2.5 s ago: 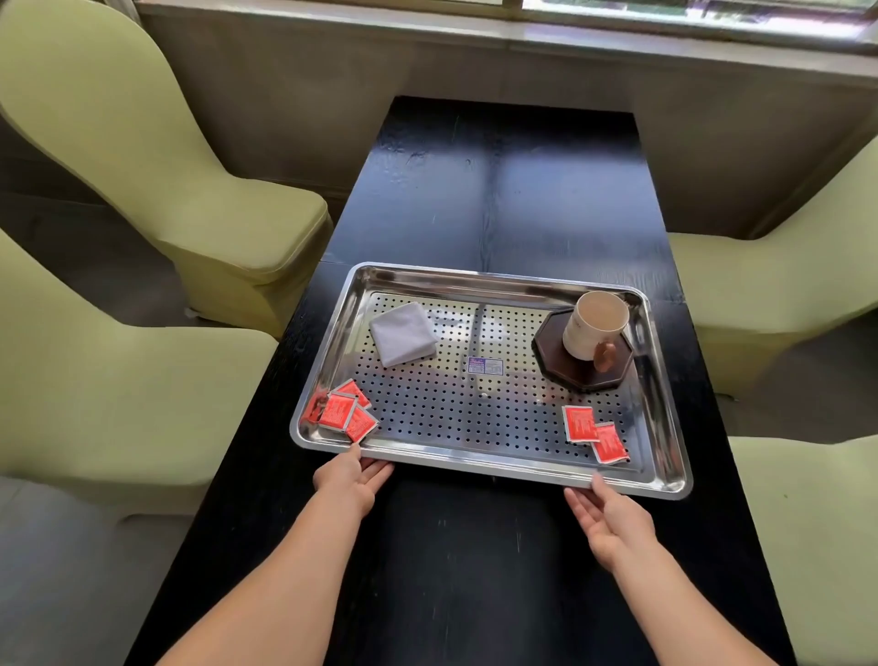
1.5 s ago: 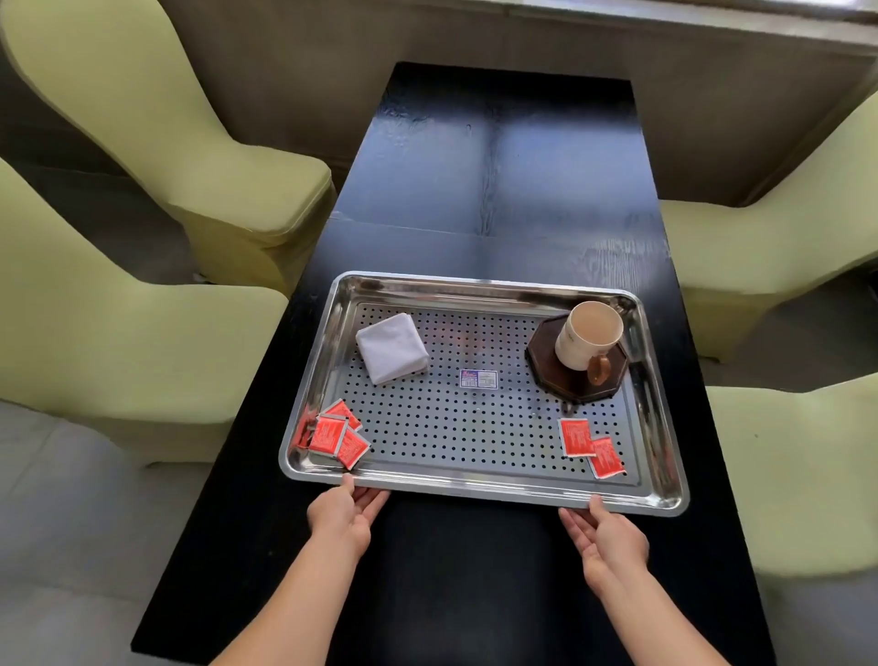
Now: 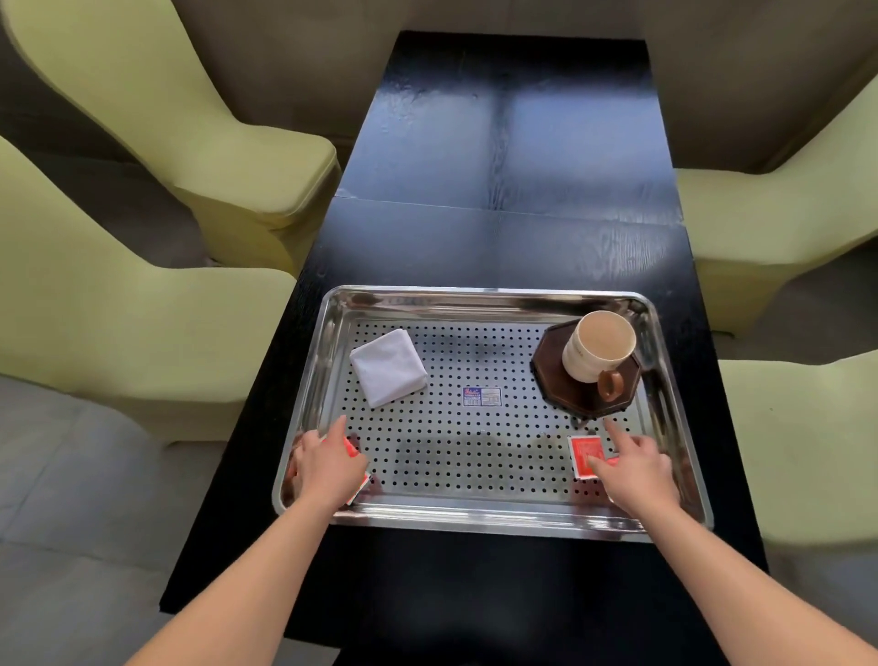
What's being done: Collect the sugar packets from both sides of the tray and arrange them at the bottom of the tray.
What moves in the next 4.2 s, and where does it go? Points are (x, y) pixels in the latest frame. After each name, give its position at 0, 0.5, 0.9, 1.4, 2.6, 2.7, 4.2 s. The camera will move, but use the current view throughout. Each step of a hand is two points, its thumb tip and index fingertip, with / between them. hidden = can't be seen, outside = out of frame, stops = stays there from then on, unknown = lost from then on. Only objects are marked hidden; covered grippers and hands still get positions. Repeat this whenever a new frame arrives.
small stack of red sugar packets: (351, 460) (411, 448) (450, 468) (445, 474) (465, 478) (466, 478) (457, 478)
red and black sugar packet: (587, 456) (516, 464) (505, 466) (495, 465) (497, 461) (496, 461) (495, 477)
red and black sugar packet: (613, 474) hidden hidden hidden (495, 493) stops
left hand: (357, 455)/(344, 418) (437, 478)/(431, 448) (463, 486)/(446, 424) (445, 476)/(440, 423) (451, 475)/(450, 434) (458, 471)/(449, 433) (442, 483)/(449, 478)
right hand: (588, 453)/(607, 418) (511, 476)/(515, 446) (501, 480)/(506, 439) (493, 467)/(496, 465) (514, 469)/(511, 447) (511, 458)/(515, 437) (512, 496)/(500, 486)

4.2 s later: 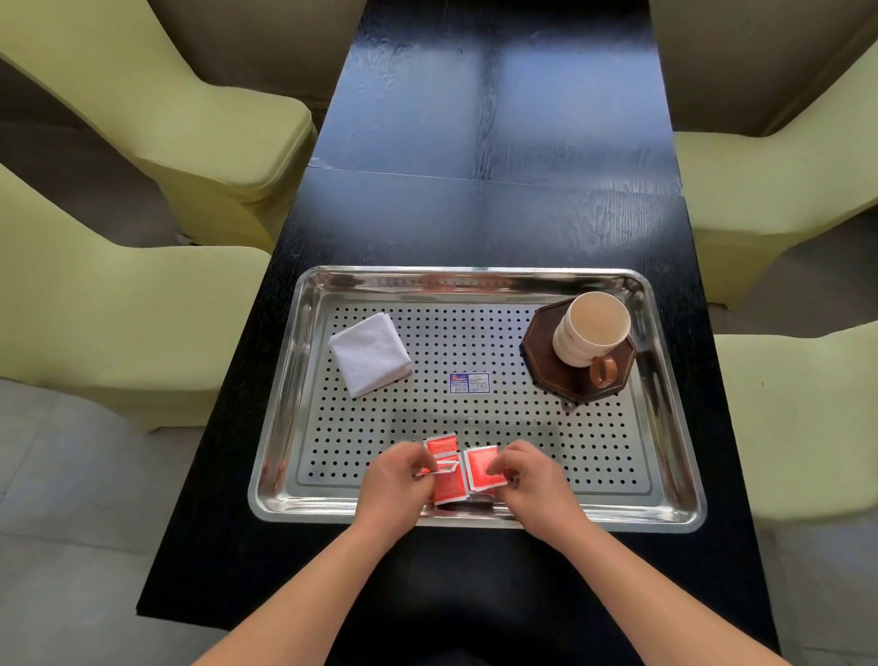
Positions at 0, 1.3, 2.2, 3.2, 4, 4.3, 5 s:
small stack of red sugar packets: (444, 470) (438, 473) (445, 472) (412, 472) (404, 474) stops
red and black sugar packet: (484, 468) (478, 471) (475, 470) (442, 465) (443, 472) (421, 451) (436, 477)
red and black sugar packet: hidden hidden hidden hidden (428, 451) (428, 451) (468, 479)
left hand: (429, 477)/(435, 472) (440, 481)/(432, 453) (450, 478)/(434, 442) (406, 464)/(411, 442) (398, 462)/(398, 437) stops
right hand: (502, 488)/(489, 478) (486, 475)/(488, 444) (492, 465)/(493, 446) (428, 456)/(423, 446) (452, 458)/(451, 457) (445, 457)/(442, 459) (460, 440)/(449, 440)

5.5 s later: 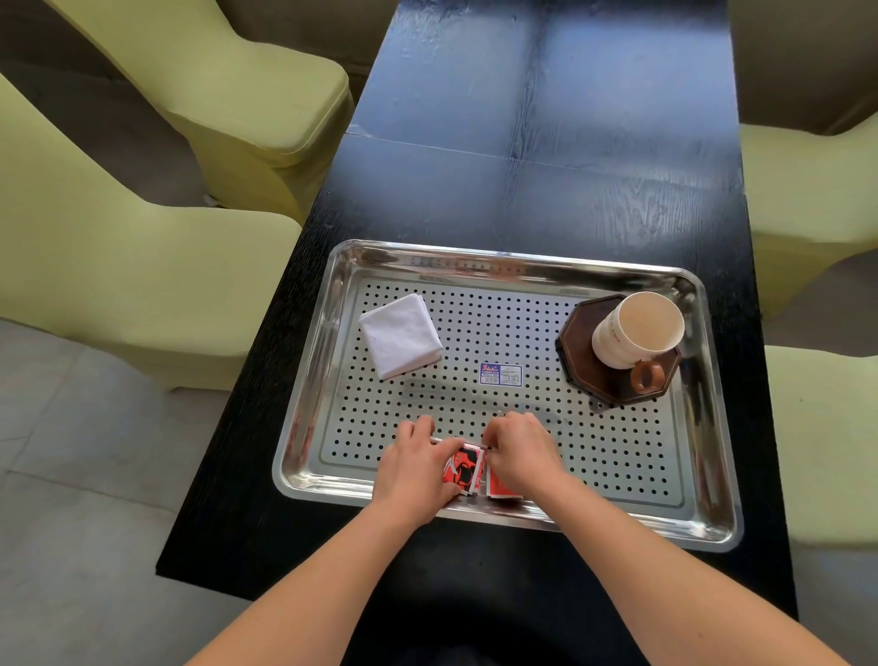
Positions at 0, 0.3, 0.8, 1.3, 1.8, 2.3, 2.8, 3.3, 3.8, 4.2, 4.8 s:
small stack of red sugar packets: (447, 464) (453, 467) (455, 465) (429, 461) (430, 463) (433, 464) stops
red and black sugar packet: (499, 478) (503, 478) (484, 446) (466, 462) (465, 467) (469, 466) stops
left hand: (461, 479)/(461, 431) (457, 481)/(460, 434) (459, 480)/(457, 433) (421, 469)/(422, 418) (424, 456)/(422, 420) (424, 456)/(421, 420) (424, 454)/(423, 421) (428, 457)/(427, 423) stops
right hand: (490, 441)/(483, 437) (489, 442)/(489, 448) (504, 427)/(500, 434) (482, 487)/(484, 496) (476, 464)/(475, 434) (515, 465)/(519, 456) (507, 472)/(509, 446) (483, 461)/(485, 428) (455, 466)/(458, 428) (498, 454)/(508, 433) (507, 469)/(524, 459)

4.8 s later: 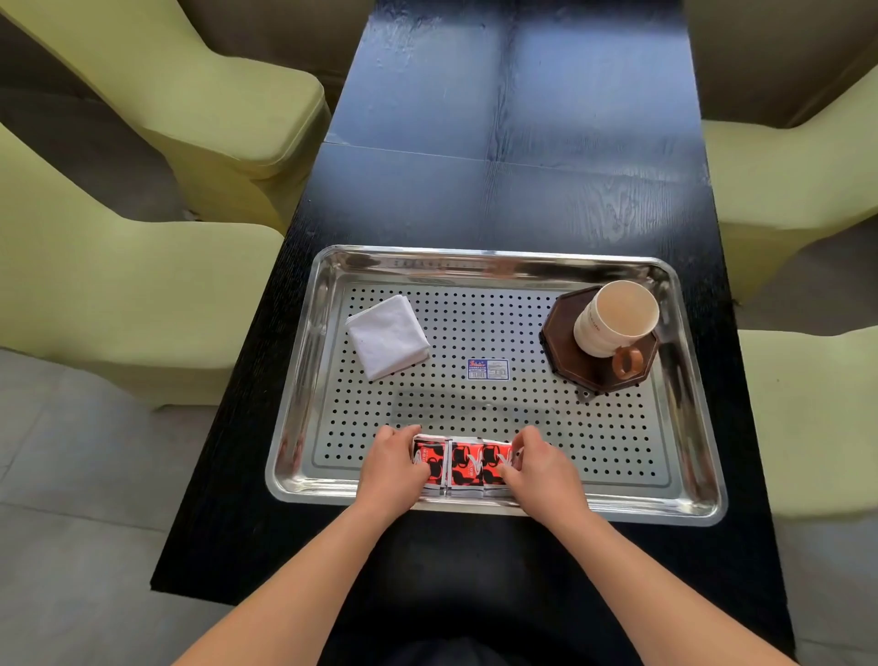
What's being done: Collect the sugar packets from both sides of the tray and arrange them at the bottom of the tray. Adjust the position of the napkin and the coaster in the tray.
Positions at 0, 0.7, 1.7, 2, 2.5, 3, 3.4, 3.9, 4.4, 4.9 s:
folded white napkin: (388, 336) (388, 336) (388, 336) (388, 336) (388, 336) (388, 336) (388, 336) (385, 336) (372, 315) (355, 296)
left hand: (420, 458)/(416, 419) (421, 454)/(415, 421) (424, 458)/(423, 426) (424, 459)/(423, 426) (420, 457)/(415, 420) (409, 456)/(410, 437) (379, 454)/(377, 432) (337, 399)/(302, 350) (343, 409)/(312, 363) (344, 411)/(315, 363)
right hand: (499, 460)/(515, 449) (498, 455)/(509, 447) (503, 450)/(499, 437) (508, 451)/(501, 436) (506, 449)/(503, 432) (499, 447)/(502, 432) (504, 444)/(505, 431) (413, 338)/(429, 327) (396, 323)/(405, 331) (375, 320)/(374, 318)

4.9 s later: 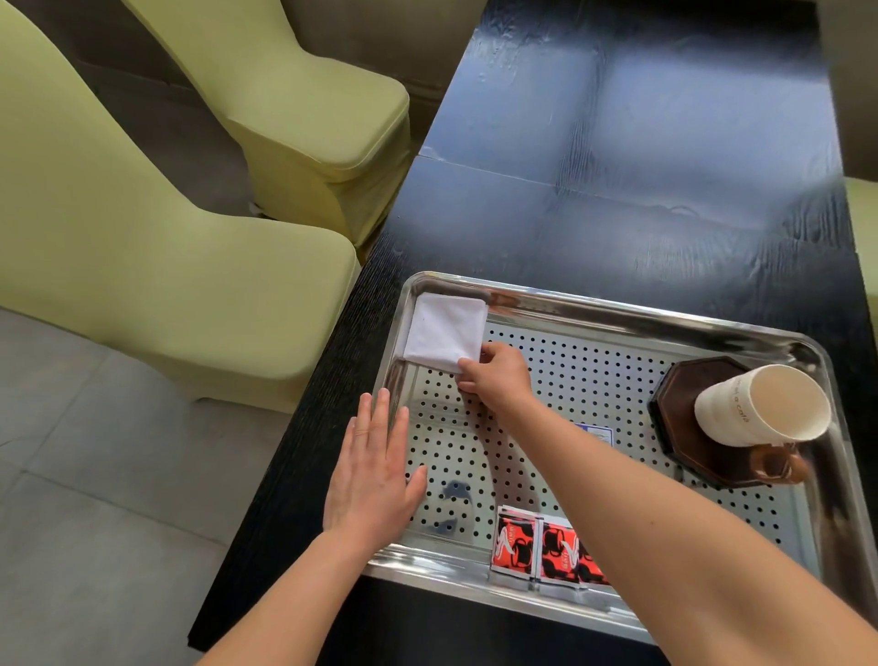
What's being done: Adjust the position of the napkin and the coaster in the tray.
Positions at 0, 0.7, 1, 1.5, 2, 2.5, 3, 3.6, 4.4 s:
octagonal wooden coaster: (720, 423) (720, 423) (720, 423) (720, 423) (719, 423) (728, 415) (736, 413) (746, 415) (748, 416)
cream mug with brown handle: (763, 408) (763, 408) (763, 407) (770, 409) (777, 400) (777, 400) (777, 400) (780, 394) (792, 394)
left hand: (423, 464)/(396, 404) (489, 507)/(475, 446) (501, 525)/(485, 468) (521, 517)/(501, 461) (723, 458)/(684, 415) (715, 446)/(714, 409) (713, 446)/(732, 420) (728, 456)/(730, 435) (739, 463)/(729, 431)
right hand: (465, 362)/(463, 359) (681, 488)/(679, 478) (783, 462)/(807, 466) (801, 456)/(803, 464) (786, 496)/(792, 460) (767, 496)/(785, 461) (761, 501)/(772, 461) (776, 453)/(783, 455) (800, 441)/(794, 462)

